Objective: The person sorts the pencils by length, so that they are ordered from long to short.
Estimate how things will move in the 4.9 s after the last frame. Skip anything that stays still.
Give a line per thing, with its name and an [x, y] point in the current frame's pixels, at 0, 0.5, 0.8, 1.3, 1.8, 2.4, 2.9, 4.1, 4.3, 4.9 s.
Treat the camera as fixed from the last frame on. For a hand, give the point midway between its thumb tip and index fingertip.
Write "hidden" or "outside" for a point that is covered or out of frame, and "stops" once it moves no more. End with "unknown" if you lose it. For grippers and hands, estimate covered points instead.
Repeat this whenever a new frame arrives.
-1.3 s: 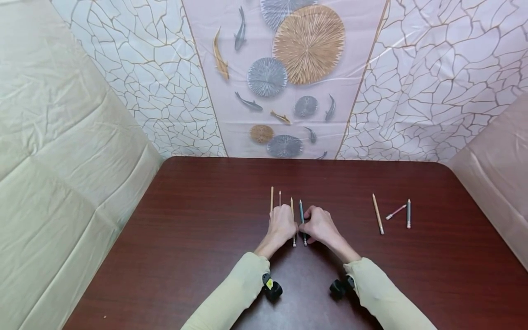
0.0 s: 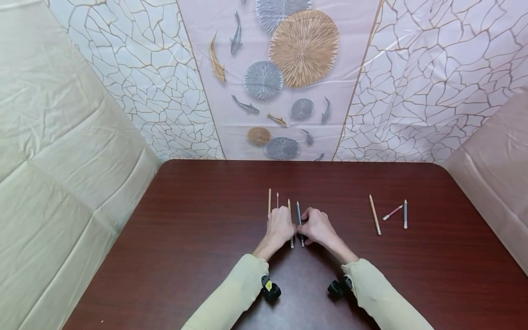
left hand: [295, 224] [296, 224] [296, 223] [296, 224] [297, 222] [300, 220] [308, 218] [328, 213] [331, 214] [338, 213]
right hand: [305, 224] [306, 224] [306, 223] [306, 223] [306, 223] [306, 222] [311, 222] [341, 214] [344, 214] [357, 211]

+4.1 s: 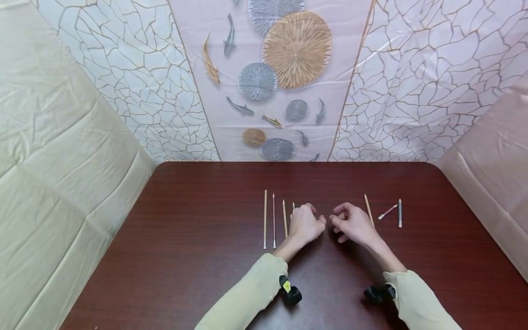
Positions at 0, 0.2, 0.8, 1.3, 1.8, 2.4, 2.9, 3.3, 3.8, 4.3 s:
left hand: [324, 214] [326, 214] [334, 213] [340, 215] [346, 217] [356, 217] [363, 216] [365, 215] [372, 215] [375, 213]
right hand: [336, 214] [340, 214] [352, 211] [364, 211] [375, 211] [391, 213] [407, 213] stops

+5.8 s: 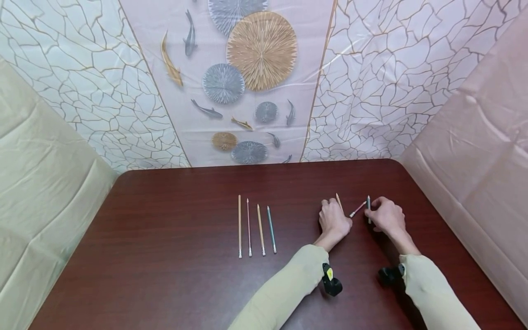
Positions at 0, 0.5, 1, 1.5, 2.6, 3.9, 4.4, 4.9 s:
medium yellow pencil: [342, 213] [341, 213] [341, 214] [341, 215] [340, 210] [321, 208] [308, 208] [295, 212]
short teal pencil: [369, 210] [370, 210] [370, 211] [371, 211] [373, 211] [349, 211] [337, 214] [328, 216]
left hand: [347, 212] [349, 217] [349, 217] [348, 218] [346, 214] [327, 213] [315, 213] [301, 218]
right hand: [372, 207] [373, 210] [373, 211] [374, 211] [375, 212] [352, 209] [340, 212] [330, 215]

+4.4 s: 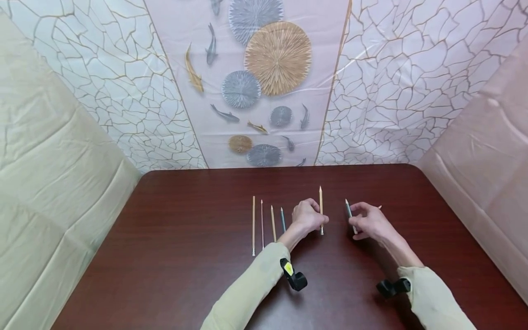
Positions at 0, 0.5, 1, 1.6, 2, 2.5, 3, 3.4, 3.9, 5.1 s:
medium yellow pencil: [321, 210] [308, 214] [298, 217] [297, 222] [296, 225] [298, 227] [298, 229] stops
short teal pencil: [351, 216] [340, 218] [328, 220] [317, 223] [314, 225] [315, 226] [316, 227] [312, 232] [311, 232] [307, 232]
left hand: [328, 215] [314, 219] [305, 220] [303, 227] [303, 233] [305, 233] [307, 235] [305, 234] [303, 234] [303, 230]
right hand: [354, 215] [343, 218] [331, 220] [322, 224] [320, 225] [320, 226] [320, 228] [317, 232] [316, 233] [312, 233]

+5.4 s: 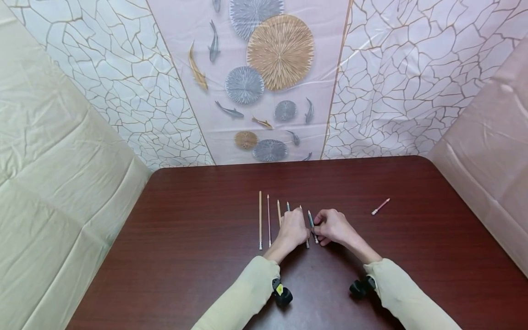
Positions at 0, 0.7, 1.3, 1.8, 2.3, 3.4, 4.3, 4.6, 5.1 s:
short pink pencil: [380, 206] [380, 206] [380, 206] [380, 206] [379, 206] [376, 209] [353, 216] [346, 219] [336, 220]
left hand: [309, 224] [310, 220] [300, 209] [290, 213] [288, 213] [283, 215] [279, 217] stops
right hand: [318, 226] [343, 212] [388, 201] [388, 203] [383, 201] [375, 201] [353, 209] [347, 211] [337, 214]

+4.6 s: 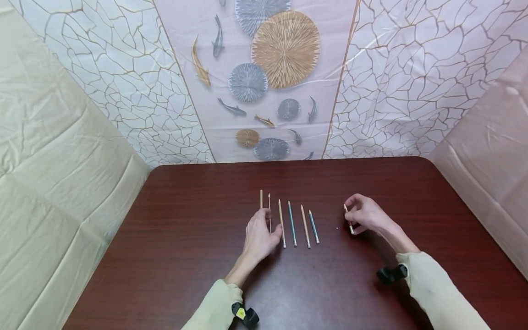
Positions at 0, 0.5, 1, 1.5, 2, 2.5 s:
short pink pencil: [349, 219] [338, 221] [329, 222] [325, 224] stops
right hand: [349, 212] [339, 214] [332, 215] [328, 217] stops

